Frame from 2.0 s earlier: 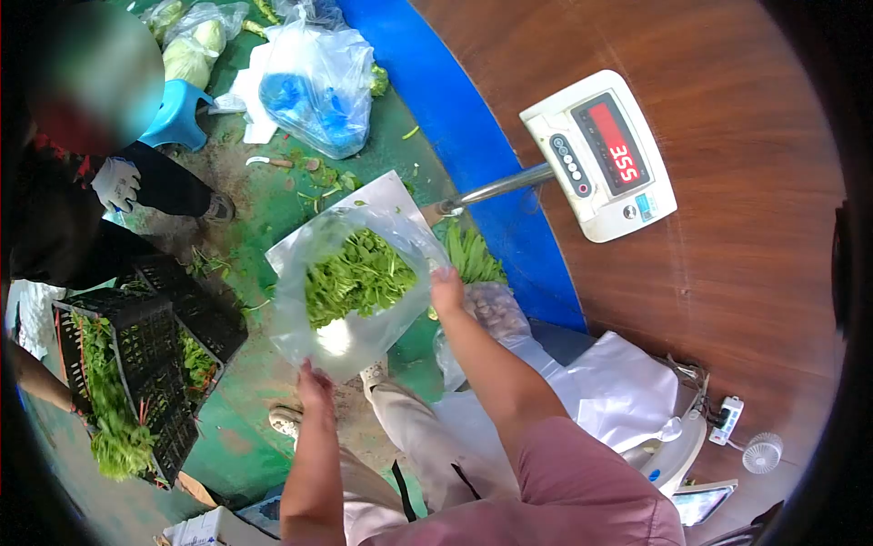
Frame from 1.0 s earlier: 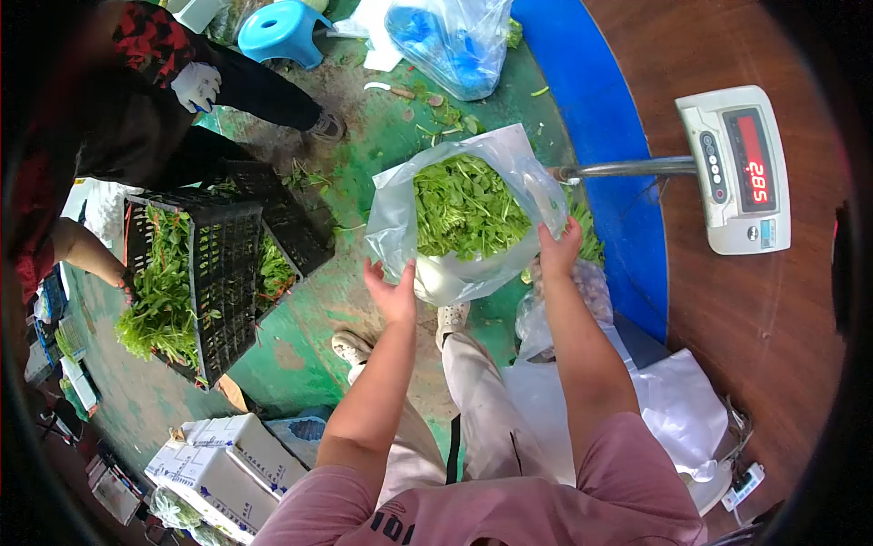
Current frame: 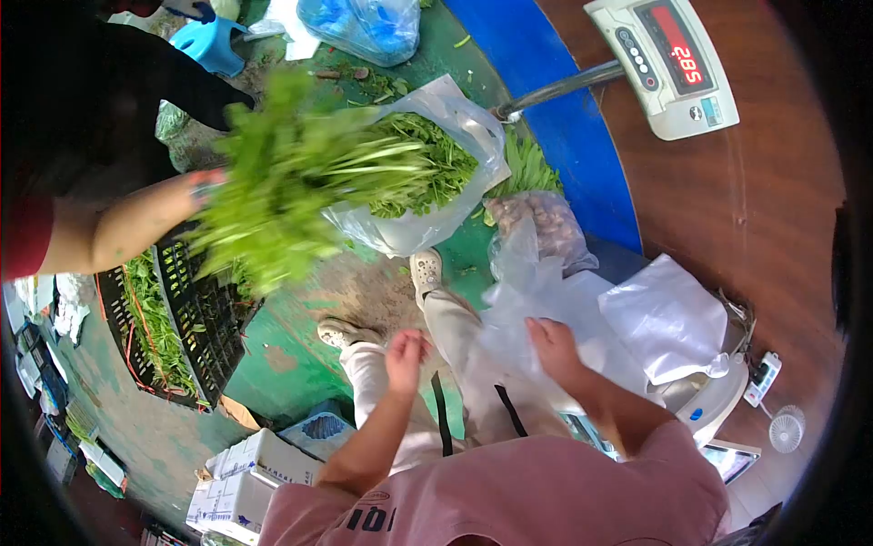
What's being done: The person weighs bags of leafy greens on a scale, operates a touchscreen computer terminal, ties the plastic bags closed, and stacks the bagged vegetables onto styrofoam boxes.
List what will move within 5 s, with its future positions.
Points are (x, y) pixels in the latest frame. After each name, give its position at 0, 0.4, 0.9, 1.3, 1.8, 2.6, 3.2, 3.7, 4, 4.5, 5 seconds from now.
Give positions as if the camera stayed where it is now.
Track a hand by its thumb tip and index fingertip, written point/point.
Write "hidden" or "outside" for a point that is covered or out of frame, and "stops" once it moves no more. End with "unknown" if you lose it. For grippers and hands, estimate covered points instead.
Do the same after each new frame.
clear plastic bag: (525, 314) (449, 291) (397, 349) (348, 374) (266, 326) (191, 286) (198, 253) stops
bunch of leafy greens: hidden hidden hidden hidden hidden (435, 135) (412, 150) (410, 162) (424, 163) (332, 328) (188, 287)
left hand: (420, 339)/(421, 334) (436, 390)/(434, 379) (263, 394)/(264, 396) (217, 419)/(226, 404) (211, 430)/(207, 423) (172, 428)/(173, 409) (349, 432)/(344, 427) (372, 428)/(365, 421) (358, 410)/(340, 397) (340, 417)/(323, 406) (343, 424)/(331, 416)
right hand: (531, 326)/(533, 338) (452, 359)/(452, 356) (512, 311)/(509, 320) (469, 314)/(470, 313) (383, 170)/(383, 126) (430, 143)/(443, 125) (418, 161)/(426, 136) (414, 162)/(417, 143) (446, 153)/(449, 142) (363, 344)/(363, 296) (184, 292)/(211, 256)

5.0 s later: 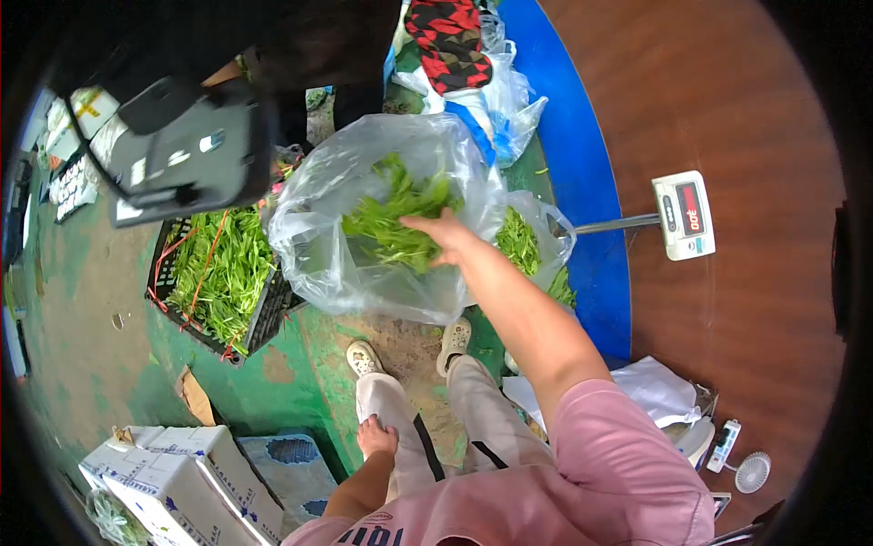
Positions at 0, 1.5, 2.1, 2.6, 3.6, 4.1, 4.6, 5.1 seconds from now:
clear plastic bag of leafy greens: (528, 243) (528, 243) (528, 243) (528, 243) (505, 243) (499, 243) (488, 242) (574, 318)
left hand: (388, 428)/(374, 418) (548, 503)/(546, 493) (553, 508)/(550, 497) (535, 513)/(535, 502) (516, 265)/(493, 244) (492, 253)/(482, 253) (479, 243)/(464, 243) (613, 386)/(606, 399)
right hand: (414, 216)/(432, 211) (668, 532)/(673, 533) (665, 542)/(668, 544) (648, 545)/(657, 543) (664, 450)/(667, 440) (661, 451)/(663, 442) (656, 452)/(659, 444) (670, 460)/(677, 453)

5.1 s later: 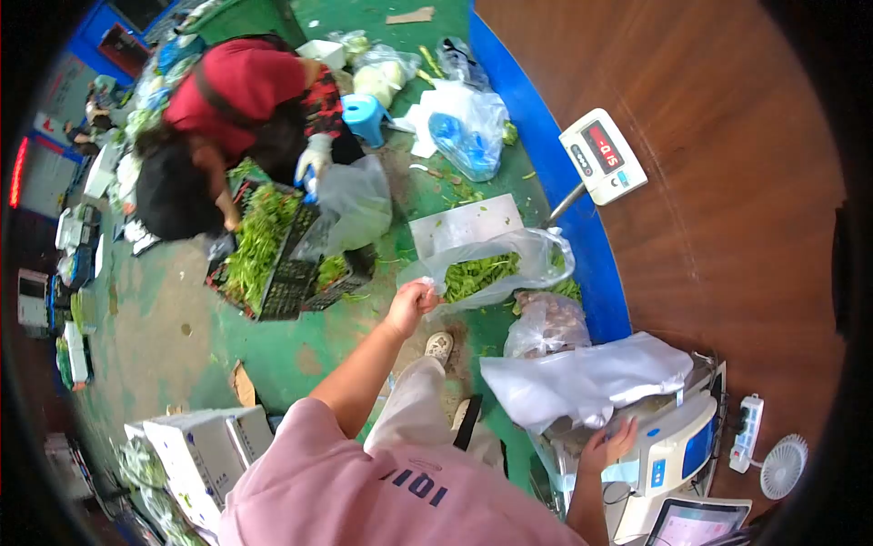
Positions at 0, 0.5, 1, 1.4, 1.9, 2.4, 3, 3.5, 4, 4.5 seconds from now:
clear plastic bag of leafy greens: (484, 273) (378, 495) outside outside outside outside outside outside outside outside
left hand: (430, 290)/(426, 301) outside outside outside outside outside outside outside outside outside
right hand: (613, 432)/(624, 423) (501, 426)/(501, 424) outside outside outside outside outside (636, 470)/(633, 470) outside outside

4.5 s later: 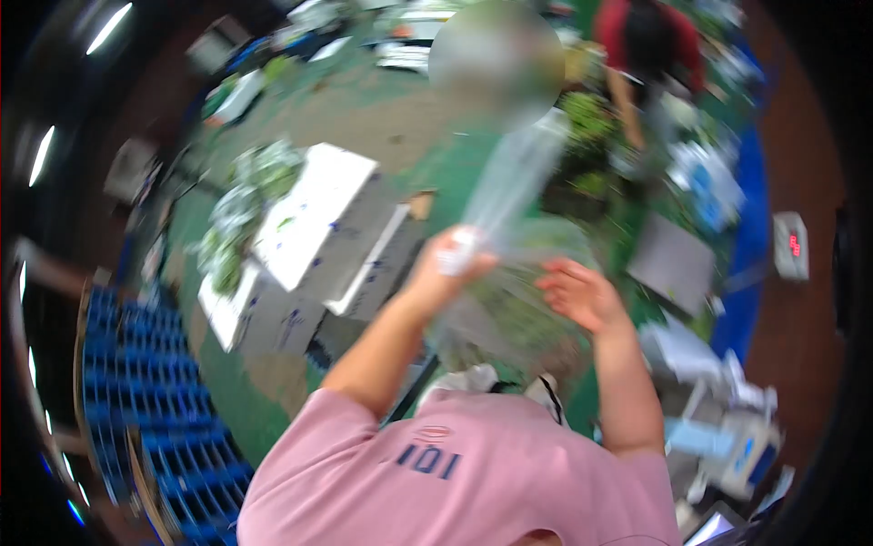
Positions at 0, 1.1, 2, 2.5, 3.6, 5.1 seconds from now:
clear plastic bag of leafy greens: (516, 293) (315, 170) (355, 156) stops
clear plastic bag: (639, 158) (639, 158) (639, 158) (639, 158) (692, 220) (687, 223)
left hand: (490, 257)/(479, 251) (348, 151)/(338, 143) (719, 278)/(726, 282) (681, 209)/(673, 207) (661, 187)/(660, 192) (681, 188)/(680, 184)
right hand: (579, 267)/(554, 268) (582, 259)/(580, 260) (699, 268)/(699, 268) (711, 306)/(710, 315) (737, 239)/(735, 240) (731, 244)/(731, 246)

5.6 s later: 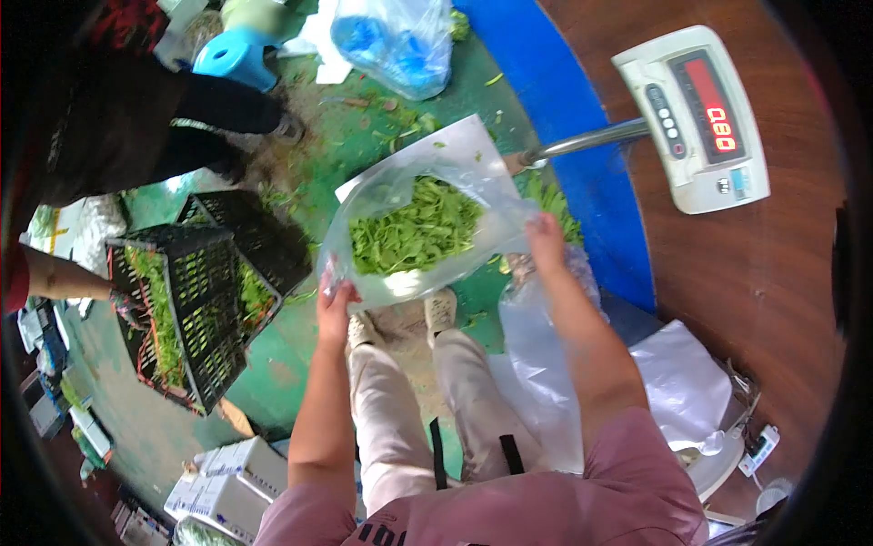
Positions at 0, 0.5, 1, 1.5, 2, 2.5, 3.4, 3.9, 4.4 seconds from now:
left hand: (346, 284)/(333, 260) (350, 283)/(329, 266) (357, 350)/(354, 343) (334, 421)/(335, 418) (499, 543)/(501, 533) (450, 515)/(458, 505) (476, 539)/(476, 529) (452, 510)/(441, 494) (405, 296)/(352, 287)
right hand: (527, 224)/(532, 217) (515, 226)/(542, 201) (580, 306)/(582, 308) outside outside outside outside (636, 543)/(647, 541) (645, 504)/(651, 491)

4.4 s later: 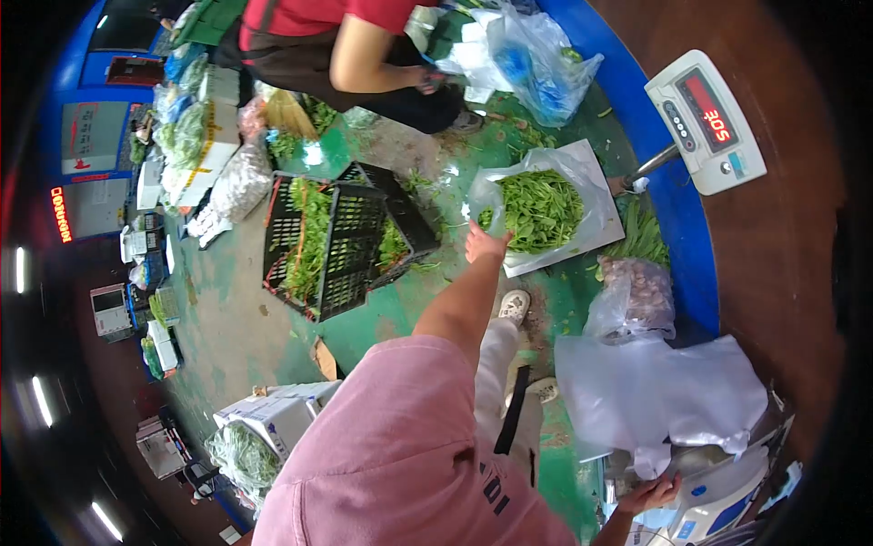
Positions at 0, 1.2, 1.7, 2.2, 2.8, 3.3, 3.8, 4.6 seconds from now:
clear plastic bag: (537, 210) (421, 424) (415, 488) (390, 503) (439, 497) (429, 502) (417, 484) (464, 487)
left hand: (510, 236)/(477, 226) outside (321, 535)/(328, 529) outside outside outside outside (418, 537)/(419, 531)
right hand: (659, 482)/(669, 473) (486, 416)/(490, 403) outside outside outside outside (434, 538)/(437, 534) outside

